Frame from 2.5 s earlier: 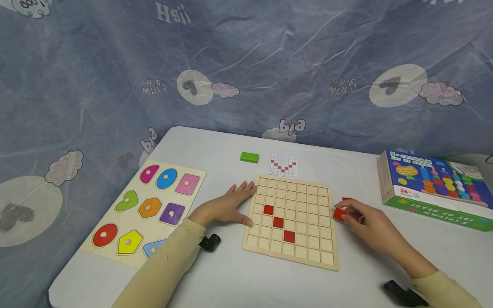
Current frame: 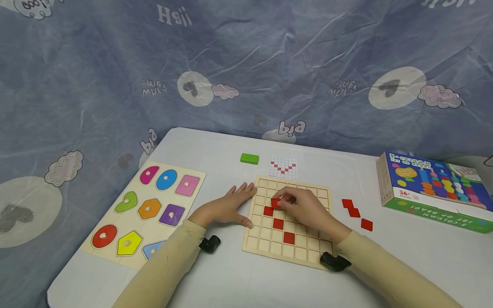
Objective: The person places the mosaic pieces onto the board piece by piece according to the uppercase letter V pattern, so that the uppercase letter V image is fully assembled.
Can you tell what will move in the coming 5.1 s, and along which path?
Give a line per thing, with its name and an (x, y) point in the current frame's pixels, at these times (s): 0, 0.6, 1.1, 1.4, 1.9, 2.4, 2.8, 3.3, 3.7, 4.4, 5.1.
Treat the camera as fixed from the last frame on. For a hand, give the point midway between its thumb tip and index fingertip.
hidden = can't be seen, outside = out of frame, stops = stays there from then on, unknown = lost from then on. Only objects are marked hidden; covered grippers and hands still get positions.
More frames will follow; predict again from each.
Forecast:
red square mosaic tile: (277, 204) (266, 200) (261, 200) stops
right hand: (281, 202) (271, 198) (268, 199) (266, 200) (264, 199) (265, 199) (266, 198) (273, 198) (282, 203) (303, 211) (331, 213)

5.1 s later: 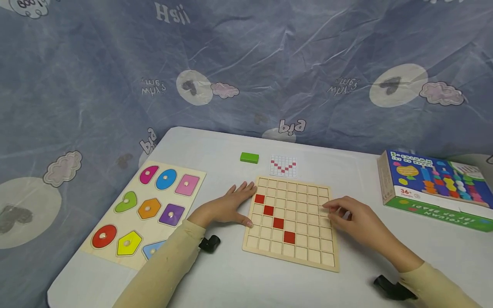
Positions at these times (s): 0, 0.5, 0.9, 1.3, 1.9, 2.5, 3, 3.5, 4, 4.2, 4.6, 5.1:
red square mosaic tile: (354, 211) (354, 211) (354, 211) (352, 214) (349, 215) (348, 215) (347, 215) (343, 214) (336, 217) (333, 219) (320, 226) (310, 229)
right hand: (332, 212) (353, 212) (358, 214) (357, 215) (353, 218) (351, 218) (351, 217) (350, 212) (343, 214) (341, 217) (328, 224) (317, 229)

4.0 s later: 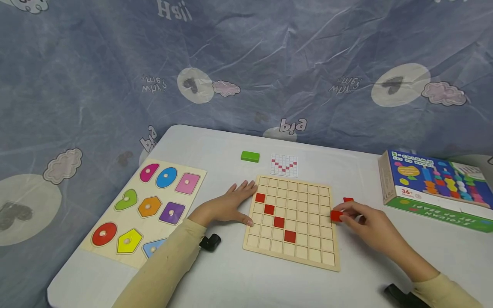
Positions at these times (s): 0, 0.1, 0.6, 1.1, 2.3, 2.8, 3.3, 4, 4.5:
red square mosaic tile: (337, 216) (334, 218) (321, 225) (311, 229) (302, 227) stops
right hand: (344, 214) (342, 216) (329, 224) (318, 229) (308, 229) (307, 229) (307, 229) (313, 226) (334, 226)

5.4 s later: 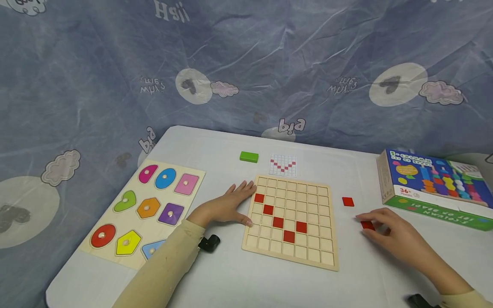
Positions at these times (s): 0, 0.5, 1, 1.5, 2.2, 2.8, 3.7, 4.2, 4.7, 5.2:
red square mosaic tile: (367, 225) (365, 226) (350, 227) (350, 228) (348, 225) (334, 221) (317, 218) stops
right hand: (365, 227) (369, 228) (354, 230) (354, 231) (354, 225) (342, 221) (324, 219) (322, 219) stops

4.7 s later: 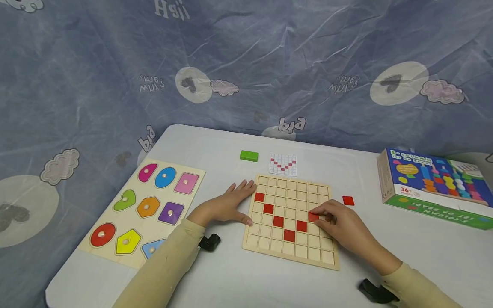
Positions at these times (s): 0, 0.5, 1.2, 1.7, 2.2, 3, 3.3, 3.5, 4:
right hand: (319, 218) (319, 219) (319, 217) (326, 217) (338, 214) (354, 203) (353, 202) (353, 205) (353, 209)

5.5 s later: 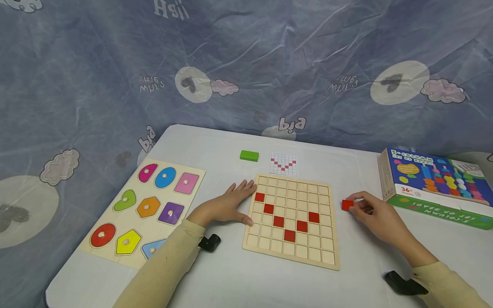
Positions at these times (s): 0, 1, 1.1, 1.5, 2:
red square mosaic tile: (347, 205) (332, 209) (330, 209) (328, 209) (326, 208)
right hand: (355, 205) (340, 208) (339, 208) (336, 208) (333, 209)

